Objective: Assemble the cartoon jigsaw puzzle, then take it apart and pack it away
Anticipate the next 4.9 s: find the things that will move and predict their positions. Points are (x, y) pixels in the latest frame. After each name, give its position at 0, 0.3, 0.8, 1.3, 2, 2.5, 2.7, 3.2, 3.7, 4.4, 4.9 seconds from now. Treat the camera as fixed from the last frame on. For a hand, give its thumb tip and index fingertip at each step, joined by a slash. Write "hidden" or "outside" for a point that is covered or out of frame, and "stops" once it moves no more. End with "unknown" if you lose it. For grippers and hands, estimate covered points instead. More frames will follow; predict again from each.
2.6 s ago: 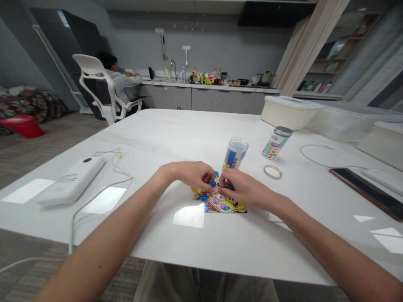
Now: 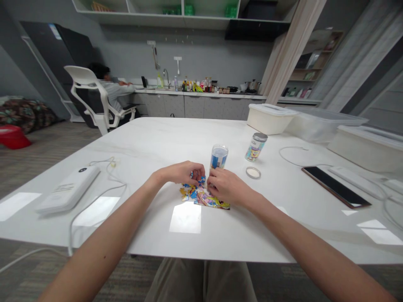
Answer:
cartoon jigsaw puzzle pieces: (201, 194) (200, 195) (201, 194) (205, 193) (209, 197) (210, 200) (210, 202) (210, 204) (209, 205) (211, 205) (206, 198)
left hand: (198, 186)/(202, 181) (199, 186)/(202, 182) (200, 184)/(203, 179) (197, 177)/(199, 179) (203, 214)/(201, 195) (203, 212)/(203, 196) (202, 212)/(202, 196) (202, 212)/(201, 199) (205, 211)/(202, 198) (203, 198)/(201, 198) (188, 181)/(186, 186)
right hand: (209, 187)/(210, 189) (207, 186)/(208, 186) (209, 182)/(206, 183) (223, 190)/(223, 188) (223, 198)/(220, 193) (216, 206)/(213, 196) (216, 208)/(213, 197) (216, 211)/(211, 198) (215, 204)/(216, 200) (219, 203)/(215, 201) (215, 204)/(216, 202)

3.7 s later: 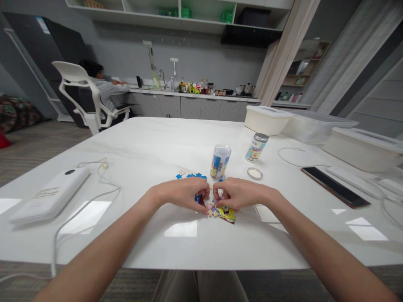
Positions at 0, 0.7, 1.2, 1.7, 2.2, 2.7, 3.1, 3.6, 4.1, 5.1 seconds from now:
cartoon jigsaw puzzle pieces: (212, 208) (213, 208) (208, 201) (209, 199) (208, 204) (209, 206) (210, 204) (204, 198) (208, 195) (221, 204)
left hand: (208, 215)/(205, 201) (206, 201)/(203, 201) (188, 183)/(186, 188) (194, 191)/(191, 195) (204, 210)/(202, 201) (202, 205)/(200, 203) (203, 196)/(202, 199) (196, 184)/(198, 186) (198, 182)/(199, 181) (219, 220)/(218, 206)
right hand: (218, 207)/(219, 203) (223, 206)/(218, 204) (218, 207)/(219, 204) (219, 187)/(215, 190) (215, 221)/(215, 208) (219, 220)/(216, 210) (211, 213)/(214, 204) (206, 200)/(205, 204) (214, 182)/(218, 189) (230, 204)/(229, 197)

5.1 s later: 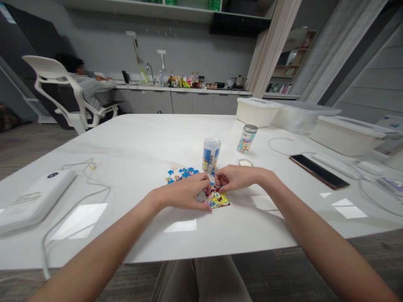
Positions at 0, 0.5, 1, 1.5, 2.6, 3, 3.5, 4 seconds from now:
cartoon jigsaw puzzle pieces: (213, 195) (209, 197) (211, 197) (210, 200) (207, 198) (207, 200) (203, 198) (204, 201)
left hand: (211, 211)/(210, 198) (210, 216)/(211, 194) (205, 218)/(211, 201) (210, 206)/(211, 198) (202, 181)/(200, 182) (208, 201)/(203, 196) (202, 191)/(198, 191) (204, 202)/(203, 198)
right hand: (221, 194)/(221, 188) (216, 190)/(214, 188) (220, 188)/(222, 186) (217, 193)/(218, 190) (209, 181)/(207, 183) (216, 198)/(217, 192) (214, 204)/(216, 203) (212, 206)/(212, 199)

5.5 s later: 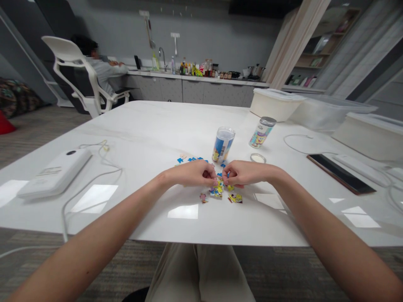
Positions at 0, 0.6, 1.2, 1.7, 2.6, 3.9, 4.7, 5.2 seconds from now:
cartoon jigsaw puzzle pieces: (217, 187) (215, 183) (216, 182) (213, 182) (210, 179) (208, 177) (212, 181) (215, 181)
left hand: (218, 186)/(212, 187) (213, 181)/(208, 183) (219, 183)/(209, 184) (216, 180)/(206, 183) (218, 170)/(213, 174) (204, 164)/(197, 167) (200, 185)/(207, 186) (212, 176)/(206, 181)
right hand: (226, 185)/(230, 187) (221, 183)/(225, 185) (218, 177)/(222, 181) (217, 172)/(222, 175) (221, 165)/(227, 164) (218, 173)/(222, 175) (223, 191)/(217, 188) (219, 177)/(219, 179)

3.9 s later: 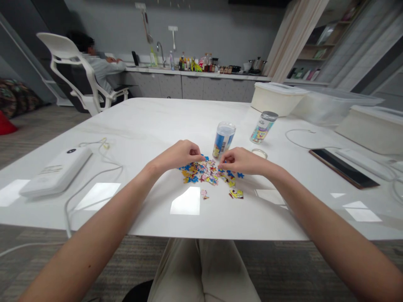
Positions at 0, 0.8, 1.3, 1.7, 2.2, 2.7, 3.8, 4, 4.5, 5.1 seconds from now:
cartoon jigsaw puzzle pieces: (210, 174) (214, 177) (216, 177) (209, 172) (209, 172) (211, 171) (201, 178) (203, 176) (200, 178) (204, 177)
left hand: (205, 160)/(198, 163) (201, 181)/(208, 182) (213, 172)/(207, 177) (196, 161)/(187, 166) (197, 190)/(200, 175) (193, 175)/(195, 159) (192, 168)/(201, 164) (192, 151)/(196, 149) (189, 177)/(197, 160) (196, 166)/(200, 166)
right hand: (219, 169)/(224, 171) (224, 187)/(219, 184) (220, 173)/(220, 175) (224, 167)/(223, 170) (232, 201)/(226, 181) (225, 181)/(224, 164) (200, 173)/(194, 159) (202, 170)/(196, 156) (204, 176)/(197, 165) (212, 158)/(204, 160)

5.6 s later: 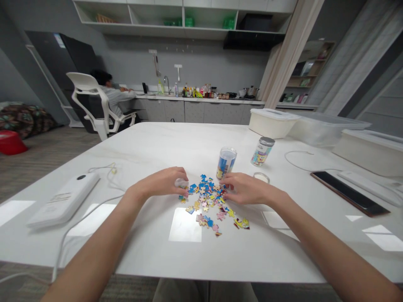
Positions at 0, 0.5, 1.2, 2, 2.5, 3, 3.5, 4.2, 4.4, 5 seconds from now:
cartoon jigsaw puzzle pieces: (208, 200) (213, 202) (209, 207) (207, 207) (210, 205) (210, 205) (217, 206) stops
left hand: (189, 195)/(188, 188) (200, 198)/(200, 198) (196, 226)/(212, 198) (203, 201)/(209, 194) (204, 200)/(206, 193) (204, 202)/(204, 193) unknown
right hand: (223, 194)/(219, 192) (243, 222)/(241, 215) (220, 215)/(207, 187) (214, 194)/(208, 195) (222, 167)/(219, 165) (230, 142)/(227, 140) (244, 147)/(242, 147) (232, 156)/(233, 154) (235, 155)/(232, 157) (234, 154)/(234, 140)

